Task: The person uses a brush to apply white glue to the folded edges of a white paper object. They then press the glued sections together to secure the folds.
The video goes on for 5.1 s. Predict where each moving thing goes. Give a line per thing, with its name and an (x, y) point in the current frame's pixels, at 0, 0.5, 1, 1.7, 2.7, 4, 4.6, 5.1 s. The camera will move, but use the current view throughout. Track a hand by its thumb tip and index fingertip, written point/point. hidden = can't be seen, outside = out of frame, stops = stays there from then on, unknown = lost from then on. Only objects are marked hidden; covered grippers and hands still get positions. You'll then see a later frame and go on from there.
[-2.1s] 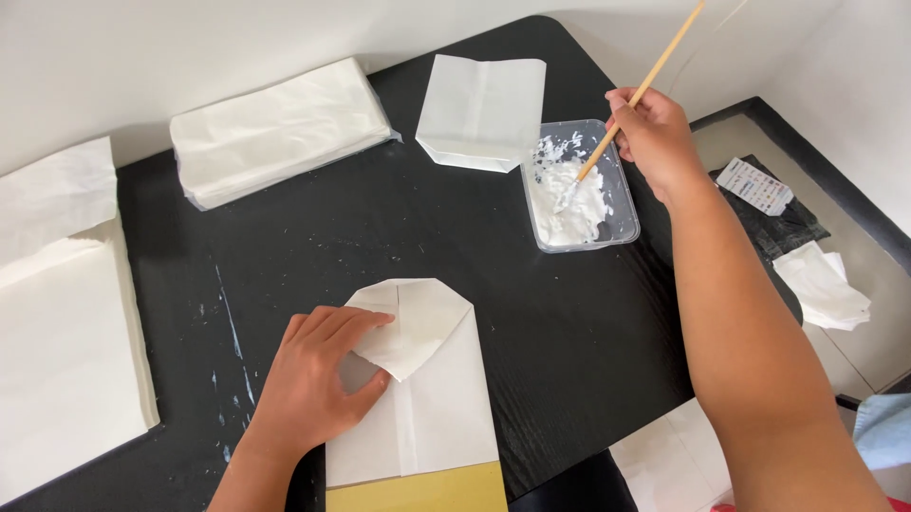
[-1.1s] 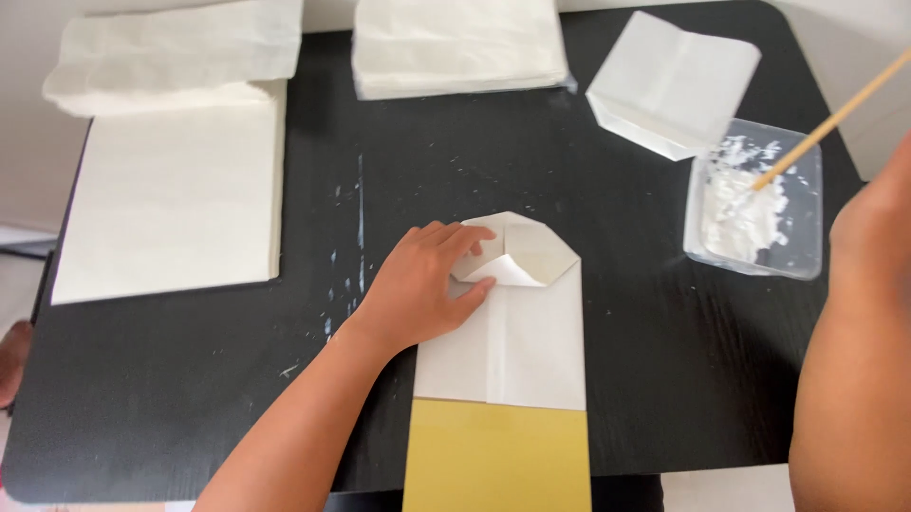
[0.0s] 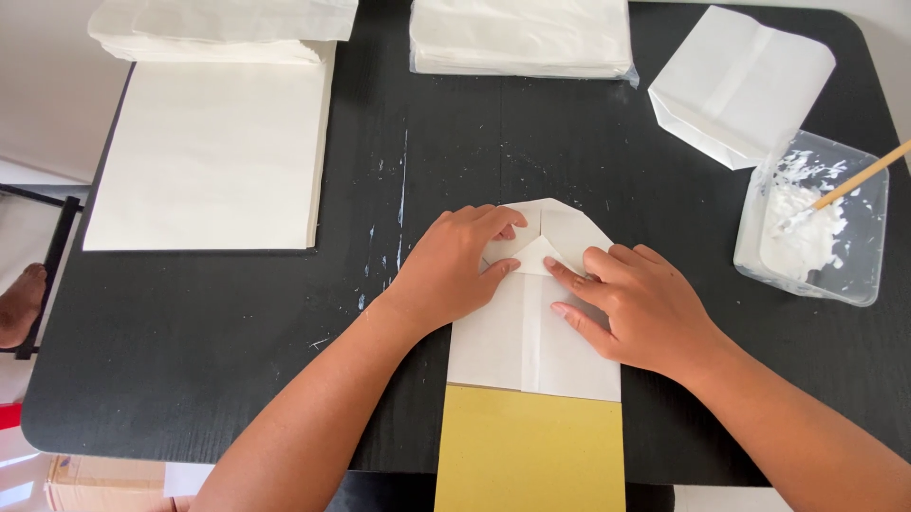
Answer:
white paper bag with yellow card insert: (534, 334) (539, 321) (542, 316) stops
left hand: (513, 265)/(521, 228) (533, 331)/(517, 270) (543, 323)/(514, 262) (549, 325)/(514, 261) (560, 296)/(534, 234) (563, 338)/(507, 263) (541, 290)/(508, 242) (555, 288)/(540, 221)
right hand: (564, 308)/(550, 275) (561, 294)/(551, 257) (565, 280)/(545, 254) (552, 246)/(531, 218) (586, 266)/(570, 245) (560, 264)/(519, 206) (575, 263)/(534, 198) (601, 277)/(560, 224)

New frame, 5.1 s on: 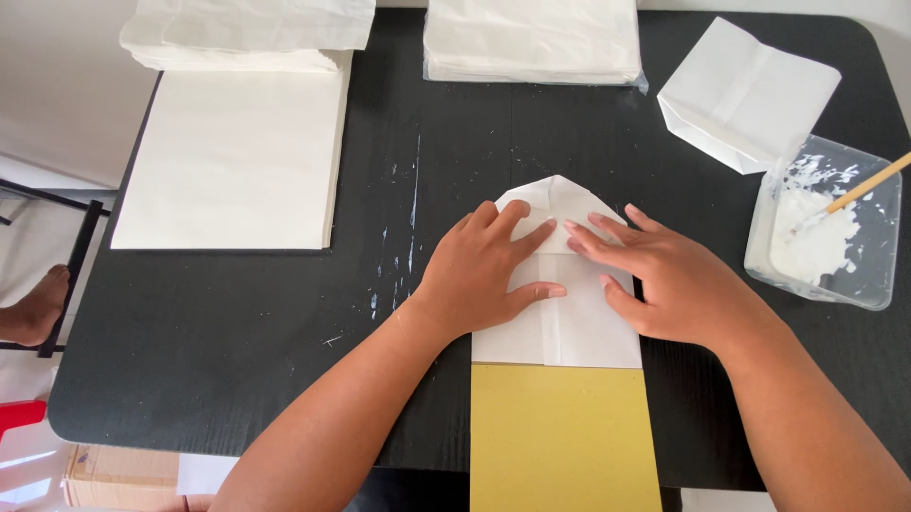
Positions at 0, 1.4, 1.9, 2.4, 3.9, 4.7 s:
left hand: (565, 288)/(550, 223) (563, 270)/(545, 210) (554, 279)/(537, 222) (556, 283)/(544, 227) (554, 271)/(537, 210) (567, 270)/(550, 219)
right hand: (610, 278)/(570, 225) (596, 257)/(577, 226) (601, 258)/(575, 212) (615, 259)/(581, 224) (630, 252)/(599, 208) (636, 223)/(610, 192)

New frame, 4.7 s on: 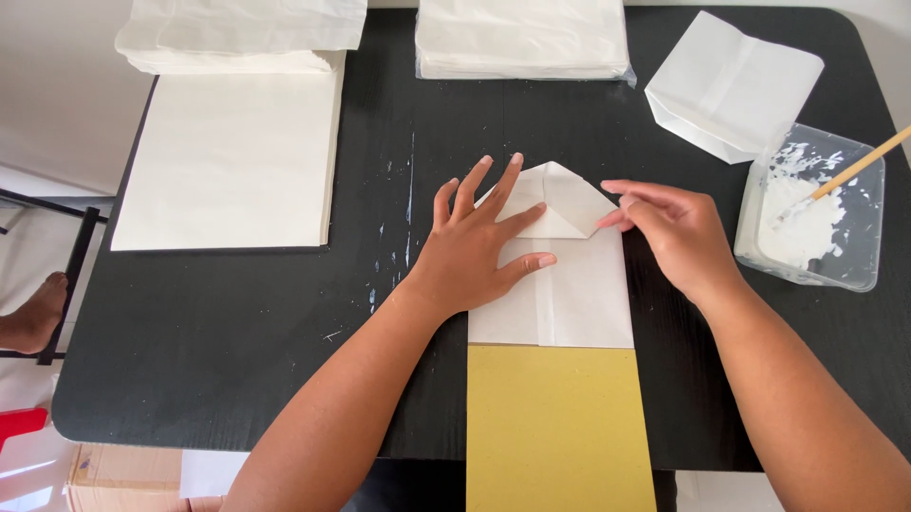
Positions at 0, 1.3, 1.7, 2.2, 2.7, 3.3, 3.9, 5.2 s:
wooden-handled glue brush: (865, 161) (865, 161) (865, 161) outside outside outside outside outside
white paper bag with yellow card insert: (548, 294) (548, 312) stops
left hand: (557, 260)/(540, 212) (548, 268)/(533, 219) (555, 272)/(548, 214) (548, 270)/(550, 213) stops
right hand: (623, 213)/(598, 184) (780, 156)/(790, 180) outside outside outside outside outside outside

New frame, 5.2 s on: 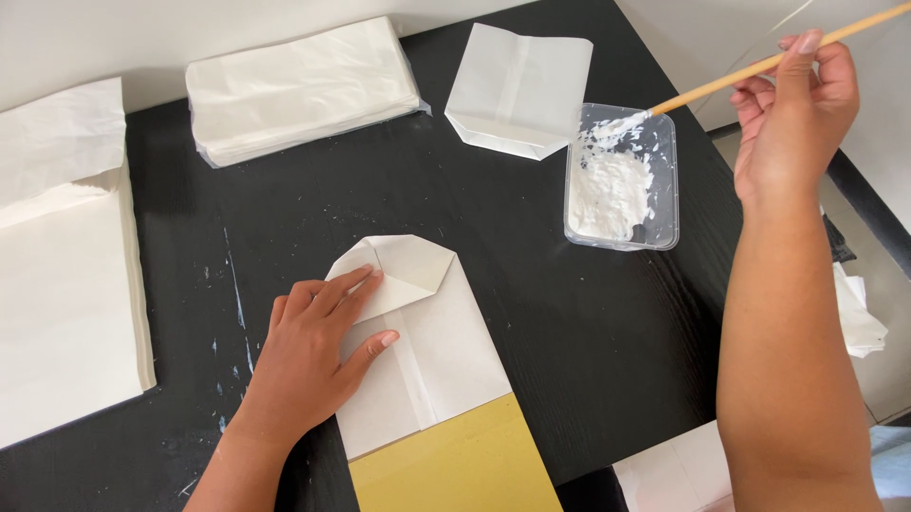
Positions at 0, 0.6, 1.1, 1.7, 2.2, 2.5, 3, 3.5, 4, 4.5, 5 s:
wooden-handled glue brush: (762, 65) (706, 81) (703, 82) (702, 78) (678, 84) (674, 83) (748, 68) (685, 84) (553, 137) (434, 166) (415, 207)
left hand: (388, 335)/(377, 275) (388, 335)/(377, 276) (388, 337)/(377, 276) (388, 335)/(377, 276) (387, 335)/(377, 276) (386, 335)/(377, 275) (391, 335)/(375, 278) (420, 338)/(381, 270) (427, 341)/(385, 266) (429, 357)/(393, 273) (444, 341)/(404, 278)
right hand: (807, 31)/(778, 54) (724, 52)/(714, 71) (719, 56)/(710, 75) (715, 56)/(710, 69) (676, 68)/(672, 84) (669, 71)/(665, 81) (794, 32)/(768, 58) (730, 58)/(719, 62) (621, 108)/(604, 103) (454, 144)/(457, 142) (418, 196)/(428, 187)

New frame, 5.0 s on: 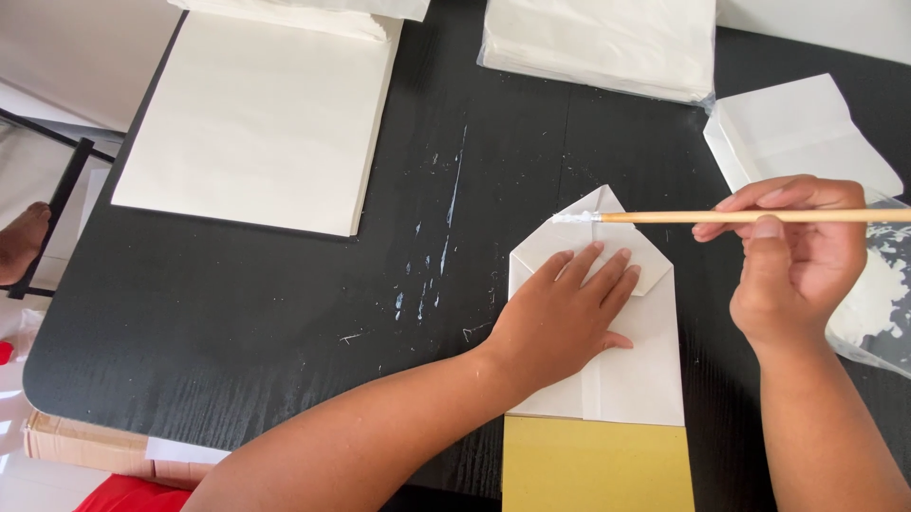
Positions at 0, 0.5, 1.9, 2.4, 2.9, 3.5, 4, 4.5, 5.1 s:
wooden-handled glue brush: (740, 216) (742, 231) (758, 193) (769, 200) (763, 218) (771, 228) (791, 219) (779, 197) (776, 186)
left hand: (630, 346)/(630, 268) (639, 367)/(631, 270) (638, 368)/(632, 271) (639, 367)/(632, 271) (638, 367)/(632, 270) (638, 368)/(633, 271) (639, 367)/(633, 271) (650, 343)/(632, 261) (655, 352)/(622, 261)
right hand: (760, 208)/(774, 204) (735, 227)/(748, 221) (766, 176)/(776, 181) (767, 185)/(779, 191) (763, 209)/(799, 213) (755, 223)/(782, 225) (786, 207)/(823, 213) (807, 172)/(827, 183) (787, 161)/(808, 177)

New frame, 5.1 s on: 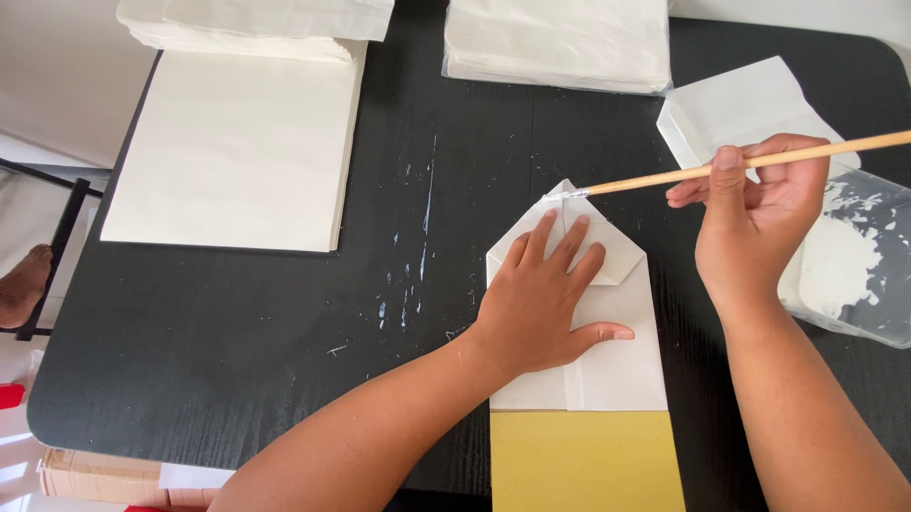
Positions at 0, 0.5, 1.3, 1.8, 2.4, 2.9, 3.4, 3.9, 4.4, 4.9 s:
wooden-handled glue brush: (726, 166) (724, 184) (731, 171) (737, 166) (742, 181) (747, 186) (752, 185) (748, 190) (768, 188) (781, 166)
right hand: (732, 141)/(754, 155) (731, 167)/(762, 157) (728, 152)/(754, 154) (733, 147)/(758, 150) (738, 163)/(770, 156) (737, 167)/(769, 163) (734, 166)/(770, 164) (721, 174)/(755, 164) (751, 167)/(787, 165) (798, 135)/(824, 140)

